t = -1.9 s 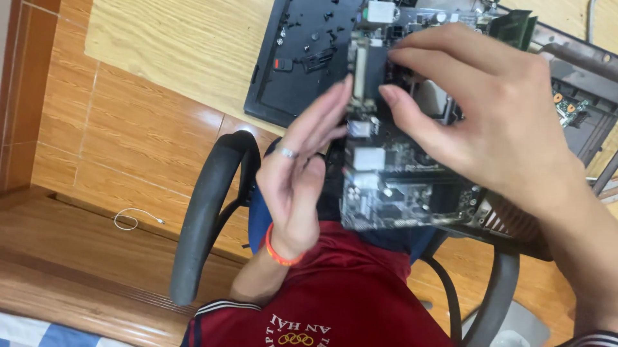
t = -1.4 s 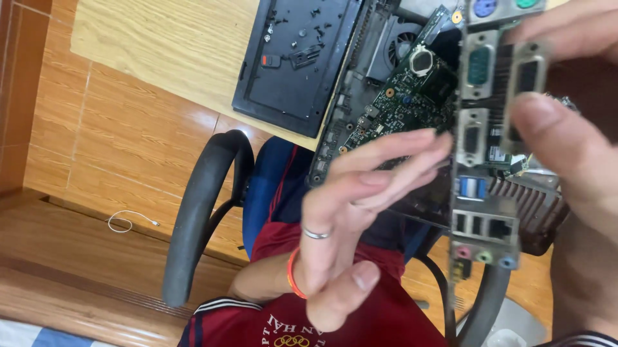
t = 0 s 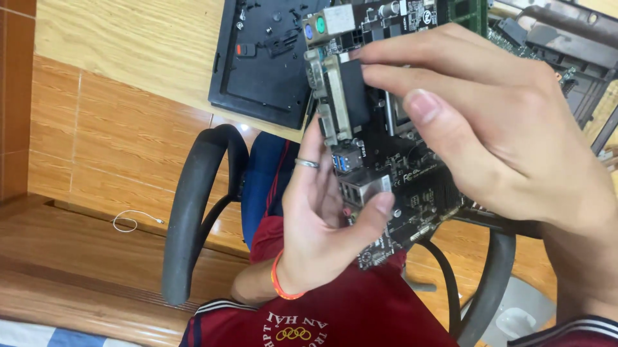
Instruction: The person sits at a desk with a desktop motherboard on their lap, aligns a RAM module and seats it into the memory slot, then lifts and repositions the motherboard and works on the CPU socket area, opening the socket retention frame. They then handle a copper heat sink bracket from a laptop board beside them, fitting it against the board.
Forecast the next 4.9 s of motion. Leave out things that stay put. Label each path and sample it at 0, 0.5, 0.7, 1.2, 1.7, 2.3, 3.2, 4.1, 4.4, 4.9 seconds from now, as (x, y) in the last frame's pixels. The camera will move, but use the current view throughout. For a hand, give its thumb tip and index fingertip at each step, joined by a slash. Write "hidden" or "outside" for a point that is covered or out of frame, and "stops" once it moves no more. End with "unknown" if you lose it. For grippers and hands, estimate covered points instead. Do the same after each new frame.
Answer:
black desktop motherboard: (401, 120) (417, 127) (408, 122) (339, 119) (248, 95) (263, 104) (373, 115) stops
square CPU chip: hidden (424, 97) (425, 79) (342, 65) (249, 60) (274, 71) (386, 85) (381, 89) (381, 91) (378, 87)
green RAM stick: (478, 13) (541, 23) (523, 33) (456, 66) (328, 45) (357, 62) (478, 41) (467, 46) (465, 49) (460, 46)
green RAM stick: (462, 13) (518, 21) (502, 33) (435, 65) (313, 47) (342, 63) (460, 43) (453, 45) (453, 48) (447, 47)
left hand: (388, 203)/(329, 104) (354, 188)/(325, 95) (368, 204)/(327, 104) (260, 181)/(242, 133) (191, 150)/(182, 83) (210, 165)/(198, 92) (320, 161)/(291, 79) (348, 129)/(313, 63) (324, 116)/(308, 69) (301, 118)/(300, 63)
right hand: (418, 97)/(385, 72) (448, 124)/(423, 80) (422, 147)/(399, 115) (508, 168)/(488, 159) (478, 157)/(514, 90) (511, 142)/(553, 114) (425, 139)/(434, 103) (405, 134)/(412, 111) (409, 136)/(410, 115) (416, 148)/(405, 104)

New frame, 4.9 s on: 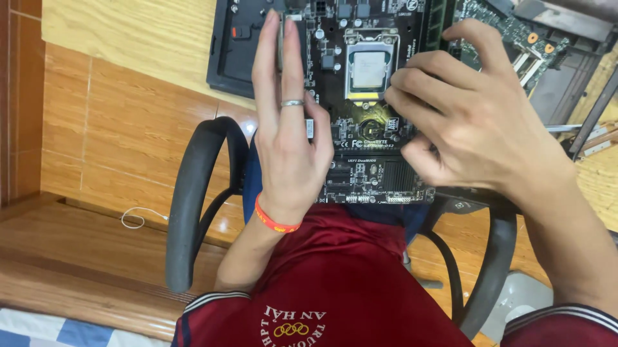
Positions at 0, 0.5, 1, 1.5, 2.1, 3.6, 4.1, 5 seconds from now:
black desktop motherboard: (365, 101) (362, 104) (366, 97) (368, 98) (364, 99) (367, 103) (374, 91) (380, 92)
green RAM stick: (446, 21) (449, 22) (432, 100) stops
green RAM stick: (435, 24) (436, 25) (423, 98) stops
left hand: (295, 105)/(288, 47) (301, 95)/(279, 37) (339, 101)/(307, 24) (306, 103)/(296, 40) (324, 102)/(300, 37) (365, 107)/(362, 19) (361, 69)/outside (368, 97)/(377, 57)
right hand: (411, 132)/(399, 88) (408, 117)/(397, 98) (417, 99)/outside (399, 102)/(455, 9) (411, 92)/(454, 13) unknown

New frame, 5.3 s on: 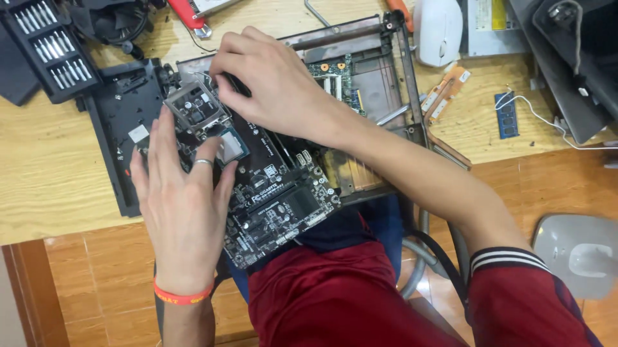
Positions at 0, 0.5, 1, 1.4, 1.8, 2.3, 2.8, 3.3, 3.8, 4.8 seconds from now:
black desktop motherboard: (237, 164) (229, 163) (229, 167) (229, 168) (232, 167) (233, 166) (233, 166) (232, 167) (230, 166) (207, 167)
square CPU chip: (230, 147) (230, 147) (222, 149) (222, 150) (224, 149) (226, 149) (223, 150) (224, 151) (227, 162) (236, 189)
left hand: (231, 164)/(214, 140) (219, 161)/(208, 141) (233, 164)/(206, 147) (234, 165)/(211, 137) (235, 164)/(212, 139) (236, 162)/(211, 142) (235, 162)/(207, 140) (233, 163)/(212, 150) (231, 174)/(226, 167) (237, 219)/(246, 204)
right hand: (221, 84)/(221, 75) (219, 86)/(221, 76) (231, 88)/(229, 79) (230, 89)/(229, 80) (232, 89)/(230, 81) (234, 87)/(227, 80) (232, 88)/(228, 80) (230, 90)/(225, 81) (226, 101)/(220, 85) (258, 145)/(226, 107)

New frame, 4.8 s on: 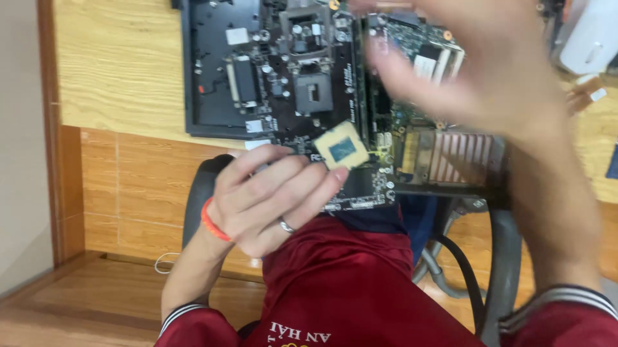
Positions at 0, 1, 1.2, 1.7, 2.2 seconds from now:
black desktop motherboard: (314, 114) (320, 125) (324, 121) (314, 121) (316, 115)
square CPU chip: (341, 148) (611, 120) (612, 114) outside (616, 118)
left hand: (320, 179)/(339, 168) (277, 107)/(205, 42) (291, 134)/(221, 61) (267, 139)/(222, 73) (299, 169)/(310, 144)
right hand: (379, 105)/(364, 47) (591, 141)/outside (597, 135)/outside (601, 132)/(603, 120) (401, 148)/(398, 134)

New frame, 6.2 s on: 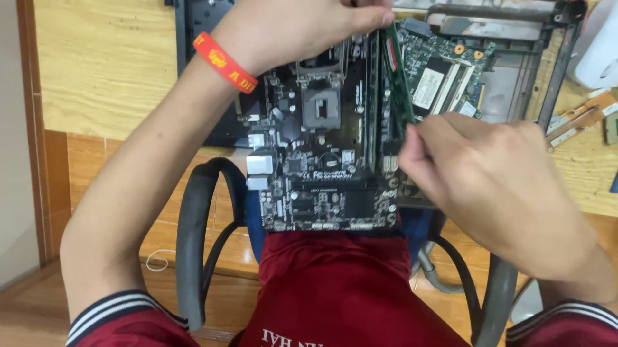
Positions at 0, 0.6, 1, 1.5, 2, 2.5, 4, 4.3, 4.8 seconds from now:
green RAM stick: (399, 82) (615, 125) (609, 125) stops
green RAM stick: (373, 96) (373, 96) (373, 96) (373, 96) (383, 100) (383, 101) (612, 127) outside (617, 134)
left hand: (390, 19)/(369, 20) (399, 17)/(382, 11) (388, 24)/(378, 13) (386, 21)/(372, 16) (386, 24)/(378, 16) (382, 20)/(372, 9) (385, 14)/(373, 11) (356, 4)/(338, 10) (268, 72)/(296, 29)
right hand: (408, 145)/(440, 158) (614, 155)/(590, 172) (617, 172)/(606, 173) (404, 200)/(390, 174) (391, 196)/(382, 173) (391, 205)/(380, 180) outside/(604, 116) (588, 141)/(605, 151) (580, 146)/(601, 136)

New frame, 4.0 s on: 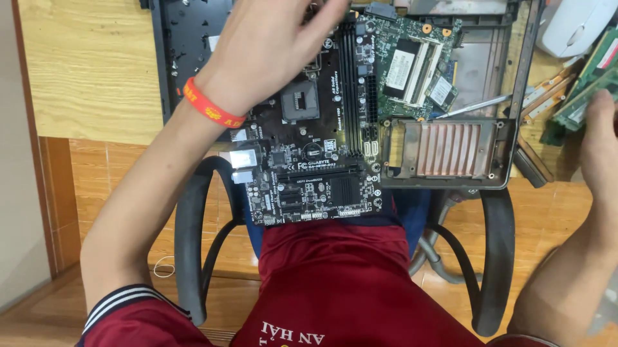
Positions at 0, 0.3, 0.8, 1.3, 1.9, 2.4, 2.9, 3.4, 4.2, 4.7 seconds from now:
black desktop motherboard: (303, 123) (303, 123) (303, 123) (303, 123) (303, 123) (299, 129) (293, 137) (238, 144) (81, 142) (82, 127)
green RAM stick: (592, 94) (596, 79) (590, 100) stops
left hand: (337, 6)/(327, 4) outside/(284, 5) (217, 69)/(232, 25) (226, 82)/(227, 46) (228, 181)/(173, 124) (262, 180)/(214, 132) (259, 180)/(226, 148) (200, 190)/(163, 166) (26, 189)/(32, 173) (40, 170)/(40, 157)
right hand: (604, 99)/(584, 85) (568, 111)/(587, 119) (554, 115)/(574, 104) (431, 116)/(452, 88) (420, 189)/(419, 176) (598, 161)/(596, 158) (587, 168)/(600, 159) (571, 165)/(575, 156) (527, 178)/(542, 164) (526, 179)/(544, 167)

